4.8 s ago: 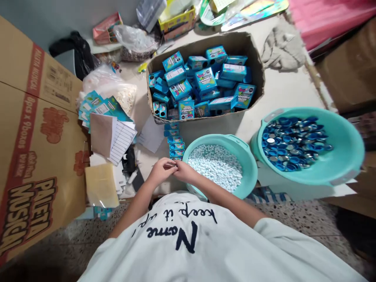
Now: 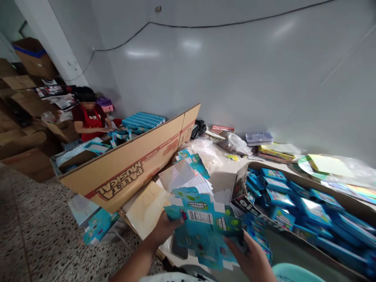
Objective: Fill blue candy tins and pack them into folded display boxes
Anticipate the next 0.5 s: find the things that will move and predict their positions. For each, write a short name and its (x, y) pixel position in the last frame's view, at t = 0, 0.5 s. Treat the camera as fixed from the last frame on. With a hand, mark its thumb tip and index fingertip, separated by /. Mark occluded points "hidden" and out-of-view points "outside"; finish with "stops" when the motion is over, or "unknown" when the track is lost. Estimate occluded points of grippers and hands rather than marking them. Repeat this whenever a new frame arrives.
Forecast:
left hand: (183, 220)/(183, 211) (181, 220)/(170, 203)
right hand: (223, 236)/(224, 234) (226, 248)/(221, 243)

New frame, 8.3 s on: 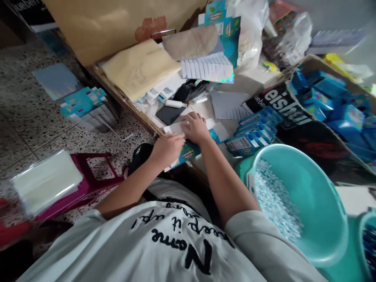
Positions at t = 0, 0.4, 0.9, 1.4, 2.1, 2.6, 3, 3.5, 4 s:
stack of flat teal-and-white display box blanks: (189, 141) (186, 142) (195, 141) (195, 153) (207, 149) (215, 150) (213, 153) (218, 150) (213, 152)
left hand: (180, 142)/(183, 141) (172, 138)/(164, 129) (175, 138)/(166, 125) (182, 148)/(174, 138) (184, 147)/(190, 140) (197, 168)/(206, 145) (199, 163)/(205, 147) (203, 165)/(214, 150) (212, 121)/(207, 118)
right hand: (181, 123)/(179, 120) (200, 125)/(194, 134) (201, 161)/(197, 162) (204, 165)/(201, 168) (201, 159)/(199, 164) (209, 166)/(203, 171) (213, 167)/(204, 170) (218, 168)/(207, 158) (213, 167)/(209, 168)

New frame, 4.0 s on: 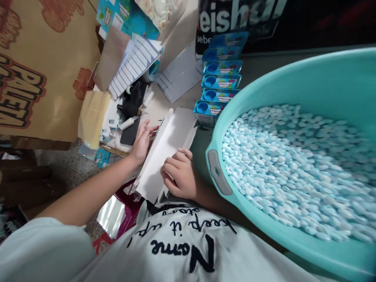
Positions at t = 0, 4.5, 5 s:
stack of flat teal-and-white display box blanks: (167, 153) (176, 104) (176, 104)
left hand: (149, 125)/(153, 120) (146, 217)/(118, 152) (140, 207)/(121, 154)
right hand: (161, 173)/(161, 174) (143, 155)/(168, 133) (151, 210)/(146, 176)

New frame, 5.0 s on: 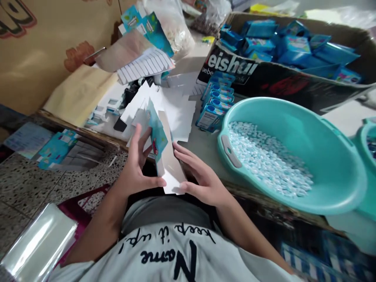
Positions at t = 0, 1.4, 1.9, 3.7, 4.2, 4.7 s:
single teal display box with white inside: (164, 149) (171, 138) (174, 146) (175, 124) (180, 136) (147, 145)
left hand: (165, 182)/(141, 125) (172, 153)/(166, 144) (168, 193)/(167, 156) (153, 152)/(164, 131) (153, 159)/(167, 143) unknown

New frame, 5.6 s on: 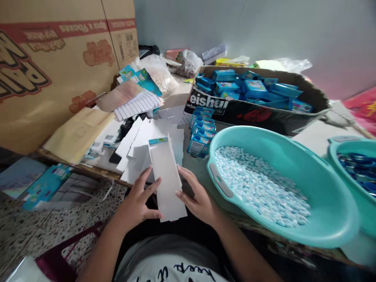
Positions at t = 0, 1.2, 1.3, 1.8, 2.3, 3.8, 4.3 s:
single teal display box with white inside: (166, 177) (163, 172) (165, 170) (166, 171) (167, 170) (164, 162) (162, 160)
left hand: (162, 215)/(159, 179) (166, 193)/(154, 176) (167, 191)/(156, 171) (167, 228)/(154, 175) (167, 203)/(157, 178) (164, 198)/(160, 181) (161, 190)/(160, 185)
right hand: (177, 191)/(176, 168) (171, 205)/(174, 166) (165, 198)/(174, 162) (172, 189)/(173, 169) (176, 217)/(178, 178) (179, 191)/(164, 180) (173, 190)/(162, 180)

